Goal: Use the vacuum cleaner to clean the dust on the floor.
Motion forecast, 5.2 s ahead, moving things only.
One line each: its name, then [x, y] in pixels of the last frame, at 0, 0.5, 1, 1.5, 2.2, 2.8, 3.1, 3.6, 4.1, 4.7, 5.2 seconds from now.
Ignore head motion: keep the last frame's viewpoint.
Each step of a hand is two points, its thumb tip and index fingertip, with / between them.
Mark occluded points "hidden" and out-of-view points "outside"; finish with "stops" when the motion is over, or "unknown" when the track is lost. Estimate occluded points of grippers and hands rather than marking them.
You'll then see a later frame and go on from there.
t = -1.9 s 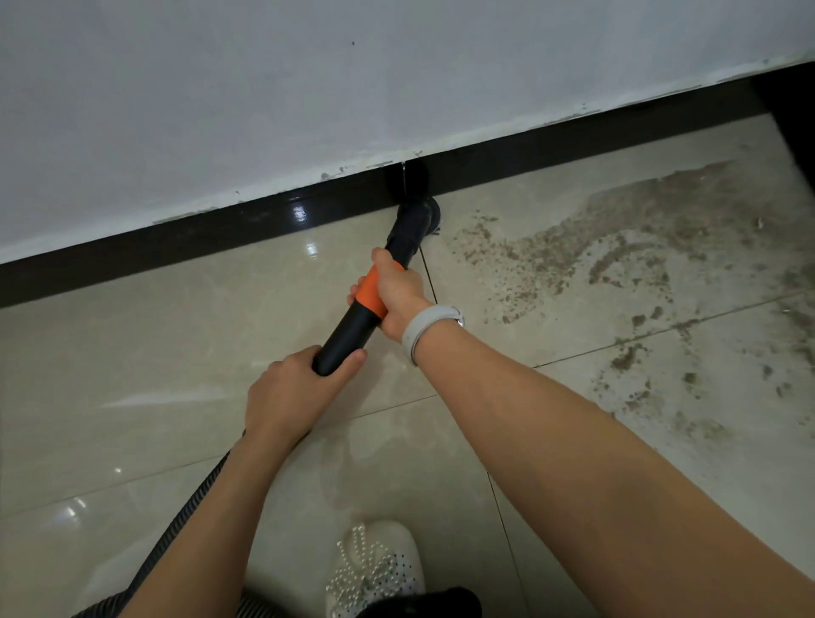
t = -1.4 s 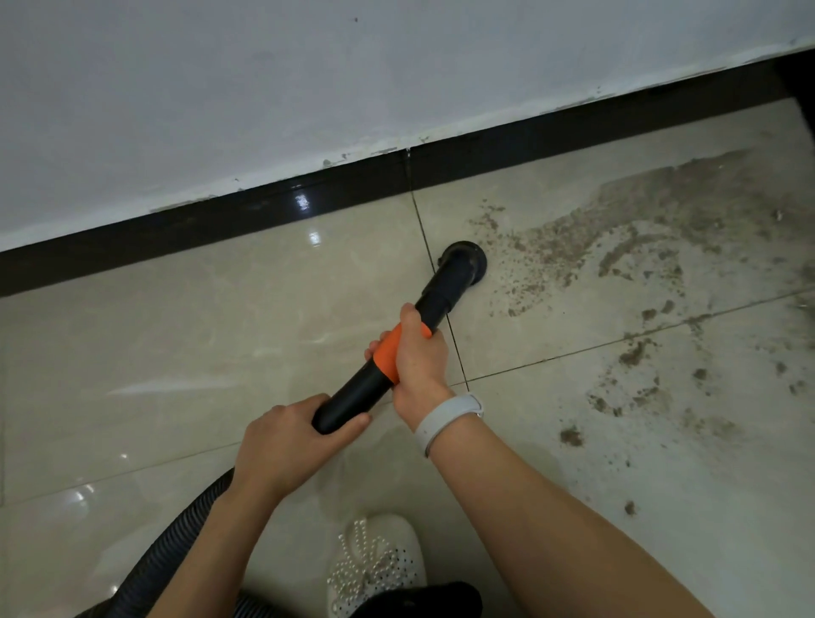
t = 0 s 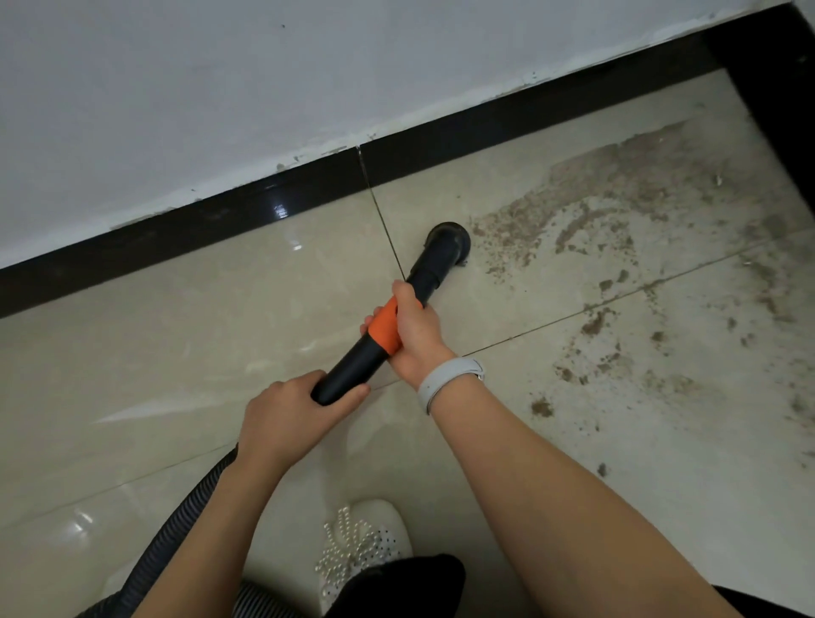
black vacuum hose wand with orange collar and round brush: [388, 326] [426, 333] [387, 240] [433, 321] [472, 301] [488, 272] [488, 271] [498, 207] [507, 237] [524, 233] [557, 246]
left hand: [363, 382]/[333, 400] [407, 388]/[358, 400] [371, 285]/[355, 320] [403, 366]/[373, 387] [444, 345]/[417, 364] [463, 316]/[436, 334] [461, 315]/[433, 334] [479, 245]/[449, 271] [481, 277]/[444, 295] [497, 261]/[463, 275] [528, 293]/[485, 300]
right hand: [386, 287]/[389, 301] [428, 297]/[431, 309] [387, 205]/[389, 222] [445, 279]/[444, 298] [481, 262]/[477, 279] [491, 235]/[486, 253] [491, 235]/[492, 252] [499, 174]/[500, 190] [509, 206]/[508, 223] [529, 201]/[522, 218] [543, 223]/[545, 237]

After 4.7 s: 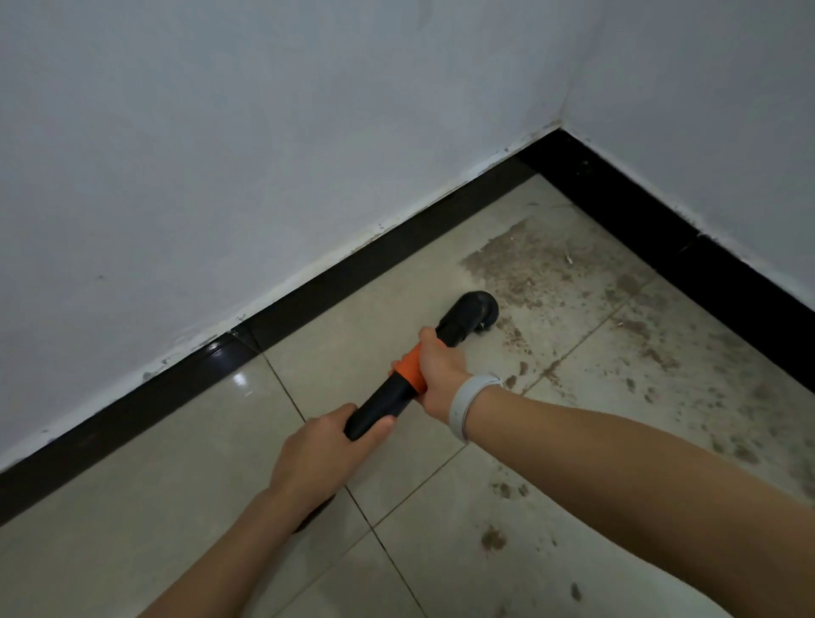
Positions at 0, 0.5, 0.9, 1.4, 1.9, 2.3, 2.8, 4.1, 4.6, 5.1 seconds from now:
black vacuum hose wand with orange collar and round brush: [413, 370] [443, 379] [801, 430] hidden hidden hidden hidden hidden hidden hidden
left hand: [390, 414]/[364, 434] [425, 444]/[388, 460] [781, 568]/[592, 429] unknown
right hand: [411, 334]/[411, 349] [424, 360]/[434, 366] [728, 366]/[751, 379] unknown

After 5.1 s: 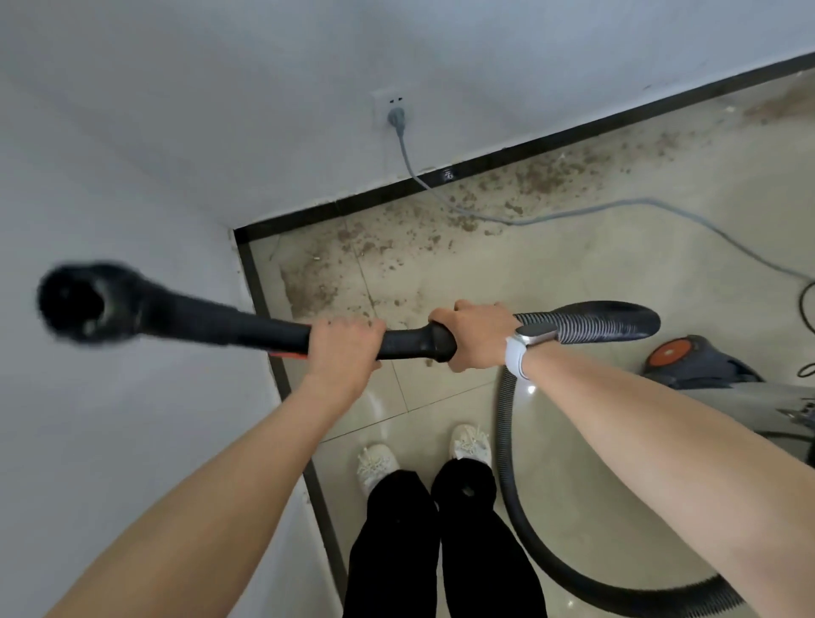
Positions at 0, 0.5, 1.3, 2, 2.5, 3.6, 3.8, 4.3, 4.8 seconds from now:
black vacuum hose wand with orange collar and round brush: [295, 340] [287, 363] [245, 334] [317, 283] [375, 266] [397, 326] [388, 332] [359, 321] [358, 338]
left hand: [383, 354]/[375, 325] [414, 374]/[378, 367] [358, 303]/[339, 291] [381, 313]/[375, 289] [374, 319]/[355, 275] [417, 348]/[414, 344] [402, 356]/[403, 352] [345, 366]/[337, 356] [328, 362]/[310, 345]
right hand: [451, 355]/[436, 326] [499, 364]/[504, 308] [438, 310]/[440, 286] [452, 430]/[462, 431] [436, 393]/[447, 378] [471, 400]/[467, 400] [427, 329]/[422, 339] [345, 318]/[350, 322] [352, 349]/[355, 342]

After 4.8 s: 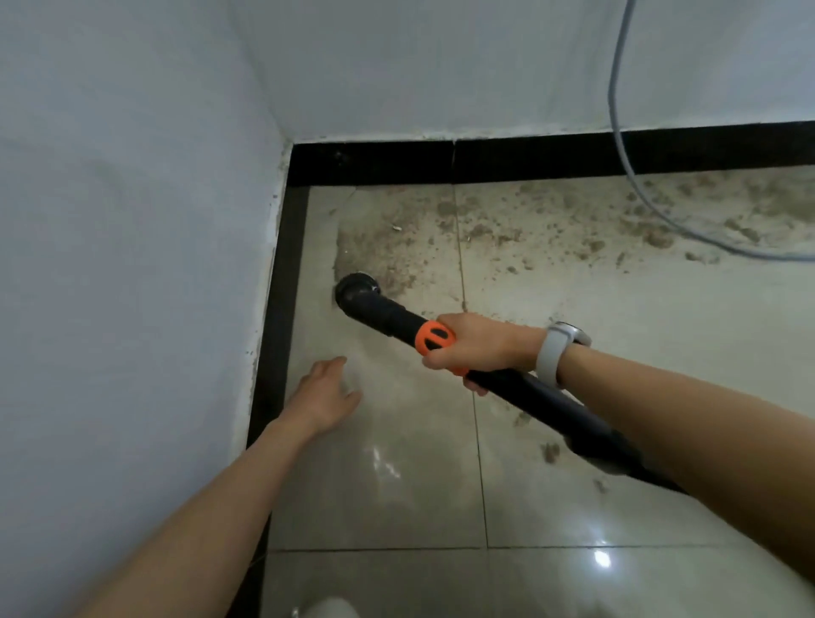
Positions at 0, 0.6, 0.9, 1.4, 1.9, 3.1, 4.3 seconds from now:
black vacuum hose wand with orange collar and round brush: [443, 345] [414, 369] [419, 369] [405, 318] [384, 307] [358, 222] [403, 213]
left hand: [362, 389]/[343, 352] [367, 415]/[314, 358] [367, 416]/[314, 357] [368, 418]/[315, 354] [366, 418]/[316, 353] [367, 409]/[319, 333] [365, 411]/[317, 334]
right hand: [423, 364]/[432, 354] [384, 376]/[406, 361] [421, 390]/[424, 346] [407, 338]/[417, 319] [392, 325]/[401, 312] [345, 235]/[366, 234] [391, 227]/[411, 221]

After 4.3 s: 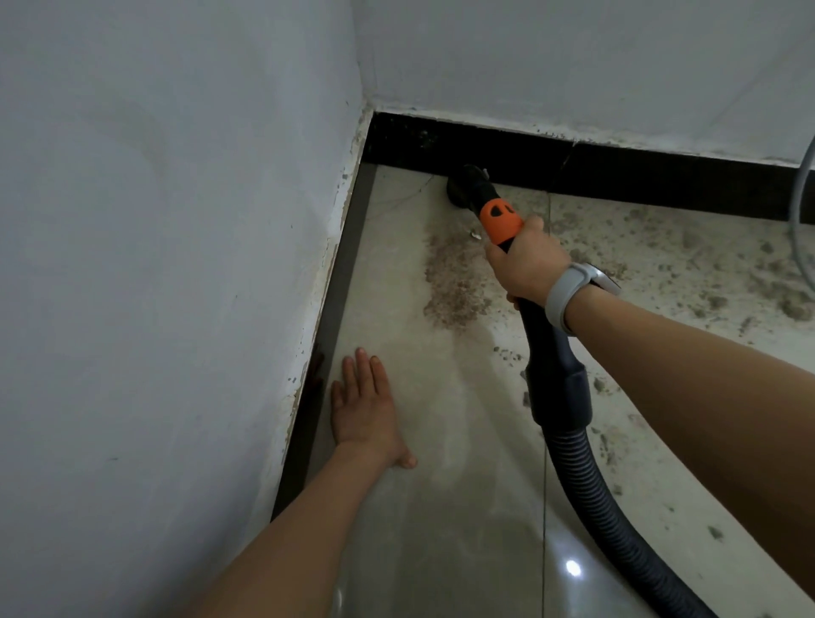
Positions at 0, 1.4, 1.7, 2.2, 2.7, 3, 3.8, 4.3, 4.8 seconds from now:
black vacuum hose wand with orange collar and round brush: [504, 226] [455, 290] [494, 256] [566, 267] [580, 290] [580, 321] [457, 419] [479, 373] [473, 305]
left hand: [411, 458]/[366, 352] [413, 454]/[367, 353] [413, 454]/[368, 352] [414, 454]/[369, 352] [447, 345]/[421, 318] [497, 306]/[462, 301] [460, 388]/[445, 376] [480, 354]/[465, 344] [479, 293]/[467, 285]
right hand: [487, 241]/[511, 236] [434, 306]/[462, 304] [475, 272]/[499, 271] [541, 279]/[560, 283] [549, 313]/[561, 325] [541, 391]/[554, 376] [467, 559]/[496, 540] [495, 498]/[519, 481] [466, 413]/[486, 408]

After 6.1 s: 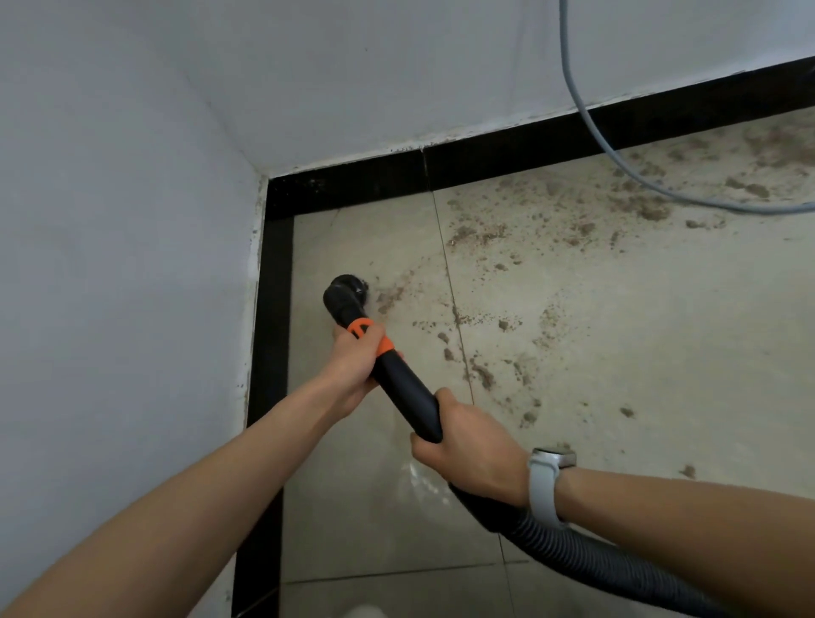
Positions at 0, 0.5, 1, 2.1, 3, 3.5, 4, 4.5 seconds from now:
black vacuum hose wand with orange collar and round brush: [374, 343] [390, 370] [385, 328] [316, 290] [415, 377] [441, 395] [478, 415] [503, 441]
left hand: [384, 327]/[372, 323] [400, 356]/[387, 352] [395, 318]/[386, 318] [330, 274]/[315, 282] [429, 366]/[409, 360] [461, 385]/[461, 392] [495, 393]/[500, 414] [523, 420]/[520, 444]
right hand: [407, 434]/[428, 418] [415, 473]/[437, 460] [406, 416]/[428, 405] [330, 363]/[352, 353] [445, 476]/[470, 465] [463, 467]/[483, 452] [502, 477]/[525, 469] [531, 511]/[553, 502]

